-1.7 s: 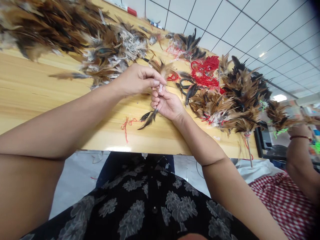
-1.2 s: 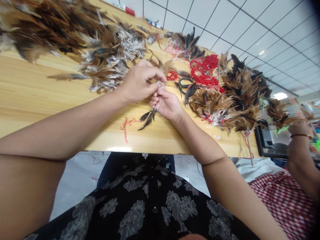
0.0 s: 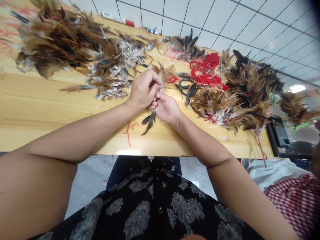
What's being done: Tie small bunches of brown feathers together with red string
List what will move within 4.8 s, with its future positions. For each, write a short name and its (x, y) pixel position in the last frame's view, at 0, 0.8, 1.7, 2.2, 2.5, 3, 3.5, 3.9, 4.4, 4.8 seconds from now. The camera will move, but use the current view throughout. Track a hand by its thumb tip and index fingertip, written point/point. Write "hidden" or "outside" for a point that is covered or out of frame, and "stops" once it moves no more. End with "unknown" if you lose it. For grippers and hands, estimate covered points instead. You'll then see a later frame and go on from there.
small bunch of brown feathers: (162, 77) (162, 77) (158, 85) (160, 85) (160, 84) (161, 85) (161, 87) (158, 84) (159, 82) (160, 82)
left hand: (164, 83)/(158, 84) (166, 82)/(156, 82) (164, 92)/(156, 88) (158, 90)/(154, 89) (159, 89)/(152, 87) (153, 87)/(150, 87) (161, 82)/(150, 85) (162, 82)/(150, 85) (158, 79)/(148, 80) (159, 80)/(148, 82)
right hand: (153, 91)/(158, 96) (152, 85)/(155, 94) (157, 90)/(162, 91) (158, 89)/(161, 93) (157, 84)/(163, 93) (169, 92)/(166, 90) (161, 97)/(162, 96) (154, 92)/(161, 100) (162, 93)/(164, 98) (162, 92)/(166, 98)

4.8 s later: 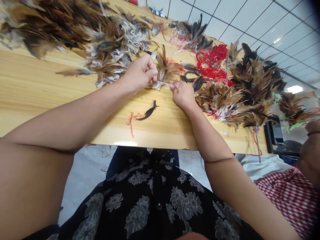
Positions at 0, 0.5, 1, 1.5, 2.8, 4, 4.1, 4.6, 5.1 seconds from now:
small bunch of brown feathers: (165, 73) (167, 74) (164, 81) (162, 79) (162, 86) (164, 83) (165, 82) (167, 78) (163, 83)
left hand: (164, 71)/(152, 71) (162, 82)/(161, 73) (161, 83)/(160, 76) (159, 88)/(160, 91) (166, 92)/(159, 85) (168, 90)/(163, 84) (168, 90)/(164, 84) (162, 82)/(161, 81) (161, 81)/(161, 80)
right hand: (166, 84)/(169, 91) (159, 82)/(163, 93) (160, 79)/(165, 93) (156, 84)/(160, 89) (162, 84)/(162, 87) (160, 84)/(162, 86) (159, 85)/(161, 87) (159, 82)/(161, 85) (158, 82)/(161, 84)

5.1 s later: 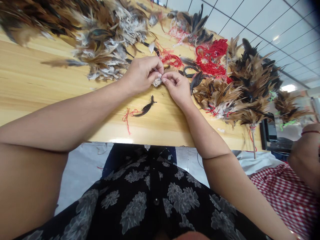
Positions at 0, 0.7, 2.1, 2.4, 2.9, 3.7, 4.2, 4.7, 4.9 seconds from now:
small bunch of brown feathers: (161, 77) (156, 81) (165, 77) (164, 79) (162, 79) (162, 81) (163, 67) (158, 51) (158, 49)
left hand: (159, 75)/(159, 75) (157, 77)/(158, 77) (158, 80)/(155, 79) (157, 83)/(154, 80) unknown
right hand: (156, 76)/(159, 79) (153, 80)/(156, 81) (164, 77)/(167, 79) (162, 76)/(167, 80) (163, 76)/(168, 80) (161, 80)/(165, 83) (157, 78)/(159, 75) (150, 76)/(156, 78) (154, 73)/(159, 70)

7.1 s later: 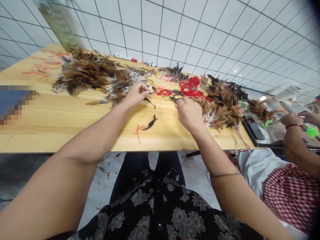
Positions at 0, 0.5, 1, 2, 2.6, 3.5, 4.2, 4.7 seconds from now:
broad black feather: (149, 101) (143, 99) (149, 101) (174, 86) (192, 80) (179, 87) (169, 96) (176, 90)
black feather: hidden hidden hidden hidden (174, 101) (172, 89) (168, 93) (173, 90)
left hand: (149, 94)/(146, 90) (126, 82)/(122, 79) (144, 99)/(146, 100) (173, 91)/(168, 93) (178, 95)/(174, 95) (179, 83)/(172, 86) (173, 88)/(164, 88) (156, 108)/(151, 107)
right hand: (177, 106)/(177, 106) (157, 102)/(156, 103) (156, 98)/(155, 98) (170, 97)/(174, 101) (182, 87)/(180, 96) (172, 97)/(176, 104) (161, 102)/(170, 109) (165, 99)/(172, 106)

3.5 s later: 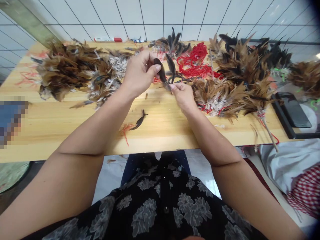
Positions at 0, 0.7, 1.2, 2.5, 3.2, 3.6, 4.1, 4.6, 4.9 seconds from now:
broad black feather: (171, 67) (156, 83) (165, 72) (153, 82) (156, 81) (150, 90) (154, 87) (164, 77) (165, 76)
black feather: (161, 71) (154, 79) (162, 73) hidden hidden hidden hidden hidden hidden
left hand: (167, 62)/(160, 67) (159, 70)/(149, 72) (144, 102)/(139, 101) (153, 92)/(150, 102) (155, 94)/(150, 98) (155, 100)/(153, 98) (151, 91)/(148, 91) (136, 74)/(136, 74) (138, 59)/(129, 61)
right hand: (165, 82)/(170, 91) (144, 94)/(161, 99) (155, 87)/(165, 95) (143, 99)/(158, 105) (152, 99)/(160, 102) (156, 103)/(158, 106) (156, 104)/(158, 105) (157, 95)/(162, 99) (158, 93)/(162, 98)

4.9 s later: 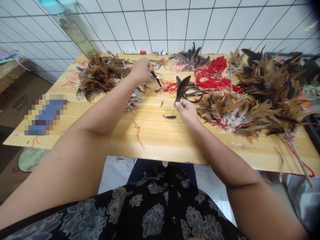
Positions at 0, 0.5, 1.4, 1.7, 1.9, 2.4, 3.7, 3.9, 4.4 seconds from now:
broad black feather: (182, 87) (183, 86) (179, 88) (179, 88) (178, 90) (174, 90) (183, 86) (182, 86) (179, 89)
long narrow black feather: (155, 78) (156, 94) (168, 101) (165, 88) (152, 86) (157, 87) (178, 83) (176, 82) (174, 84)
small black feather: (170, 117) (170, 117) (170, 117) (170, 117) (170, 117) (170, 117) (174, 116) (170, 100) (170, 102)
left hand: (158, 70)/(150, 72) (150, 87)/(150, 87) (161, 100)/(163, 95) (161, 96)/(159, 98) (168, 99)/(161, 102) (169, 104)/(164, 99) (166, 115)/(168, 116) (165, 105)/(165, 104) (170, 104)/(168, 102)
right hand: (173, 103)/(176, 108) (174, 101)/(177, 107) (172, 102)/(176, 107) (172, 104)/(176, 108) (173, 104)/(177, 109) (167, 106)/(172, 110) (169, 99)/(179, 107) (169, 100)/(179, 107) (171, 104)/(176, 108)

